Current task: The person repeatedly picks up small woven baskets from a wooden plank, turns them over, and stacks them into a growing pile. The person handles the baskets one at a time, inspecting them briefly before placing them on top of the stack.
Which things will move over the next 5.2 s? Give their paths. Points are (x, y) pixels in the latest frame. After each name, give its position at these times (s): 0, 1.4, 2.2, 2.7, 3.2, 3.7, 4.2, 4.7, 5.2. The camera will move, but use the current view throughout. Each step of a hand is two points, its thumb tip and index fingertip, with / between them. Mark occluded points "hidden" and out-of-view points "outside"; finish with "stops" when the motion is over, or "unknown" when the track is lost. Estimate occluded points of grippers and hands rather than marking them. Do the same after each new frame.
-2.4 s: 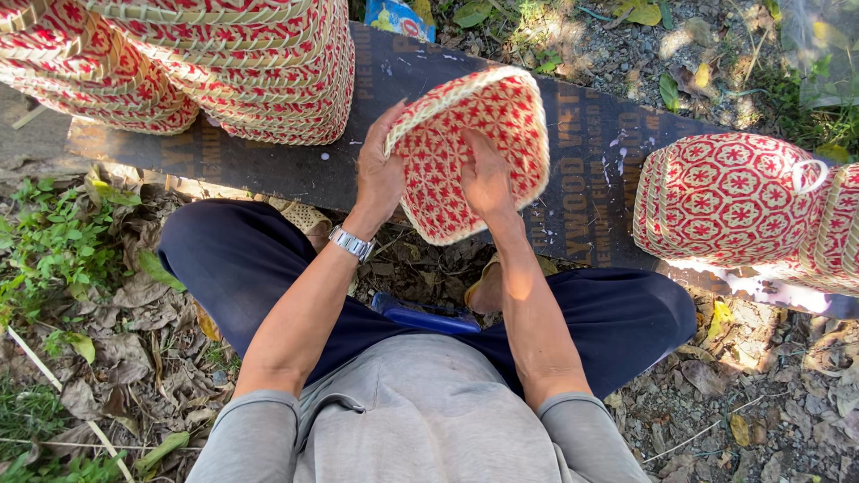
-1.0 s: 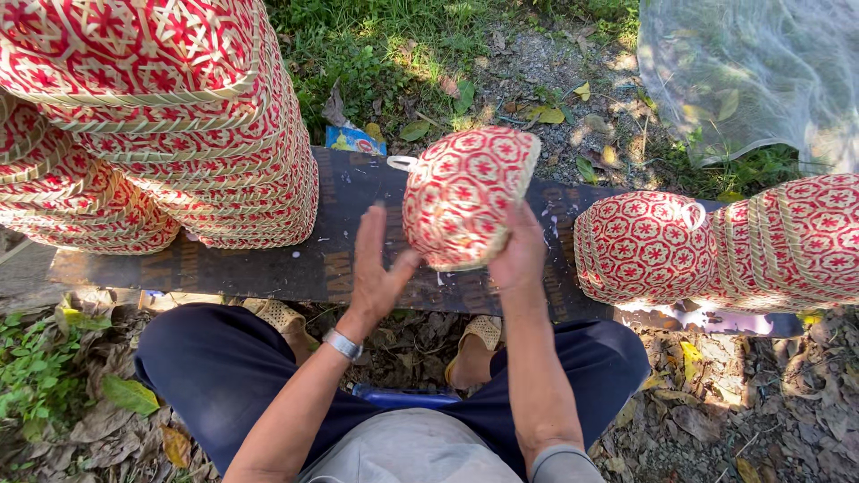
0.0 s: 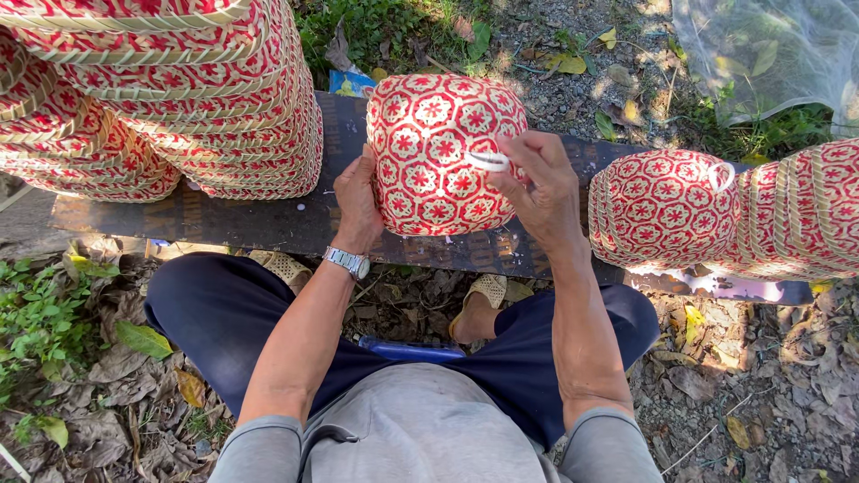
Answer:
red and cream woven basket: (443, 154) hidden hidden outside outside outside stops
red and cream woven basket: (668, 208) (668, 208) (668, 208) (668, 208) (668, 208) (668, 208) (685, 182) (713, 134) (621, 90)
left hand: (363, 149)/(385, 151) (367, 204)/(362, 185) (365, 202)/(360, 182) (51, 1)/outside outside (309, 150)/(264, 112) (403, 242)/(402, 215) (442, 215)/(437, 199) (476, 135)/(497, 124)

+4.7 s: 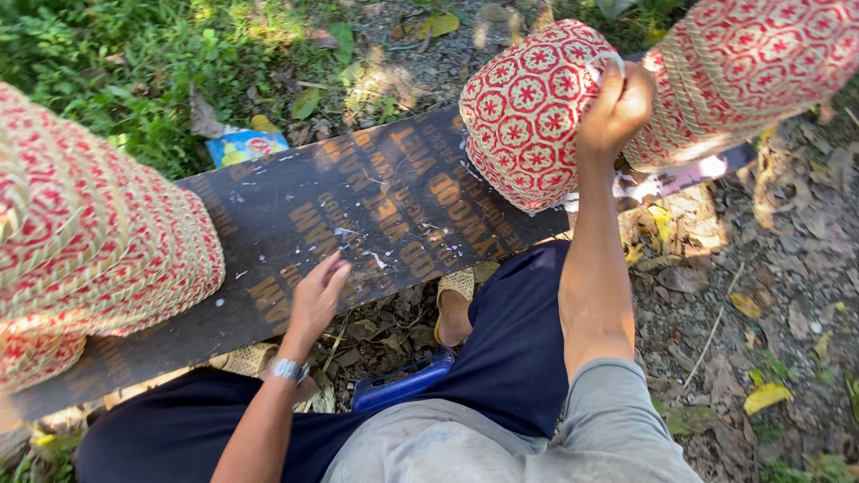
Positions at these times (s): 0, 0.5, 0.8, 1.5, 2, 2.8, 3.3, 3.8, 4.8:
red and cream woven basket: (540, 110) (352, 178) (207, 243) (239, 215) (220, 250) (279, 237) (275, 232) (271, 231) (246, 198)
left hand: (348, 270)/(340, 252) (317, 200)/(340, 171) (208, 219)/(232, 186) (202, 218)/(202, 190) (238, 240)/(208, 207) (268, 250)/(233, 212) (268, 256)/(226, 222) (256, 265)/(213, 229) (207, 250)/(199, 220)
right hand: (614, 65)/(611, 72) (475, 122)/(469, 120) (426, 127)/(431, 96) (343, 226)/(352, 212) (335, 232)/(324, 202) (330, 191)/(313, 179) (331, 198)/(316, 186) (323, 184)/(318, 186) (363, 243)/(352, 236)

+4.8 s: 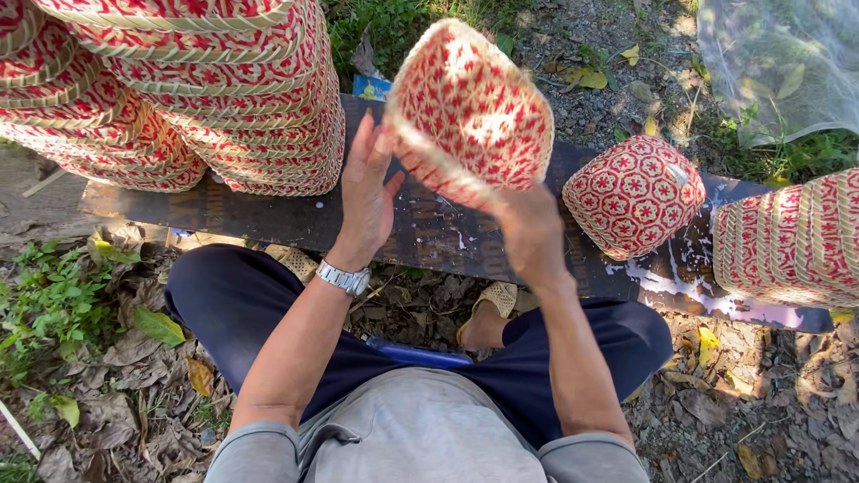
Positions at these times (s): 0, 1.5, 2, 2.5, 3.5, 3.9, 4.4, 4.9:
red and cream woven basket: (470, 118) outside outside outside outside hidden hidden hidden
red and cream woven basket: (634, 196) (634, 196) (634, 196) (634, 196) (634, 196) (634, 196) (673, 182) (606, 165)
left hand: (381, 149)/(373, 124) outside unknown
right hand: (500, 209)/(495, 199) (549, 66)/outside outside outside (348, 75)/(362, 5) (587, 178)/(614, 158) (692, 178)/(725, 165) (676, 137)/(675, 130)

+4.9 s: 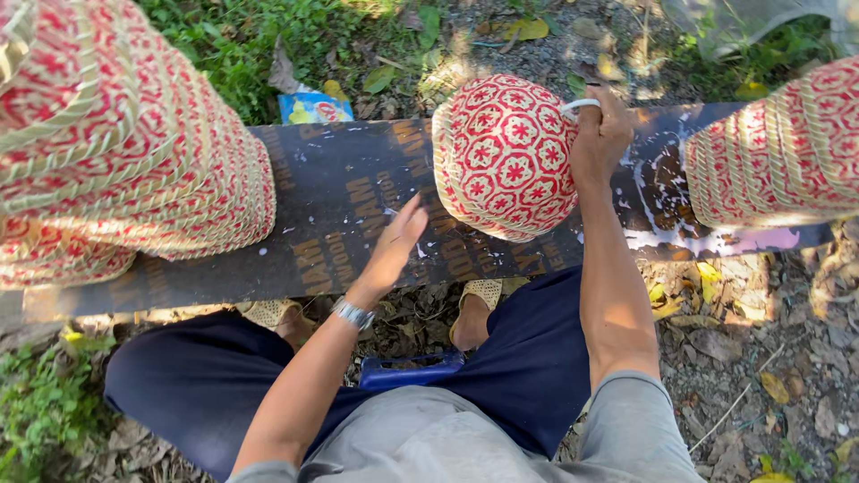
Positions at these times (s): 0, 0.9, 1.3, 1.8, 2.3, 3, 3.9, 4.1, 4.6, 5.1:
red and cream woven basket: (507, 157) (365, 182) (282, 184) (312, 165) (352, 185) (369, 196) (357, 184) (353, 195) (348, 192) (367, 199)
red and cream woven basket: hidden (430, 154) (521, 143) (579, 201) stops
left hand: (421, 213)/(417, 196) (382, 201)/(396, 196) (246, 212)/(264, 187) (248, 212)/(266, 186) (287, 208)/(297, 201) (311, 226)/(306, 183) (319, 233)/(288, 205) (314, 216)/(271, 179) (308, 223)/(263, 158) (323, 225)/(281, 161)
right hand: (590, 99)/(590, 91) (480, 152)/(482, 133) (606, 125)/(610, 109) (486, 207)/(494, 185) (424, 183)/(423, 157) (364, 240)/(367, 208) (431, 178)/(435, 166) (437, 172)/(440, 165) (404, 195)/(385, 157) (410, 167)/(391, 157)

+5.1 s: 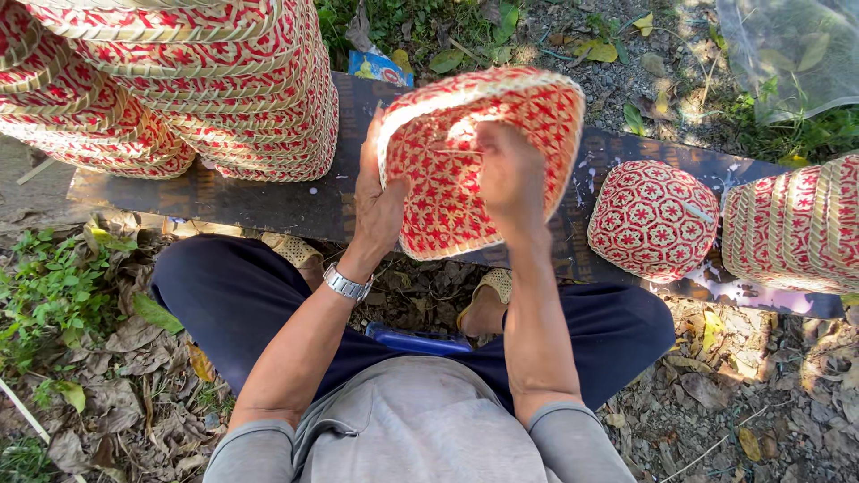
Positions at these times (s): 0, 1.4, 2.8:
red and cream woven basket: (479, 161) (477, 160) (474, 114)
left hand: (400, 183)/(380, 110) (405, 195)/(392, 144) (361, 147)/(379, 111)
right hand: (493, 146)/(479, 131) (576, 120)/(590, 85) (525, 183)/(540, 144)

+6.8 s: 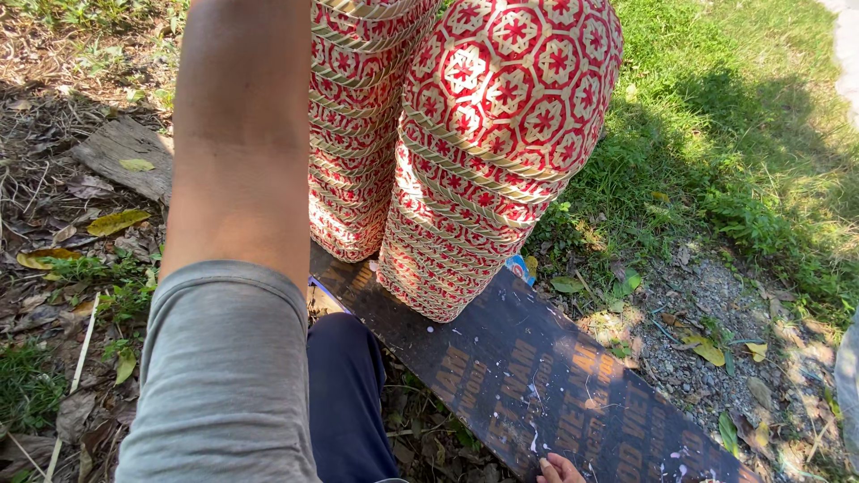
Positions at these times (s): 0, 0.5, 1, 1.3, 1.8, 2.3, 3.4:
red and cream woven basket: outside outside outside outside outside (631, 381) (632, 375)
right hand: (536, 445)/(545, 439) (523, 447)/(528, 439) outside outside outside (676, 408)/(677, 409) (720, 426)/(683, 389)

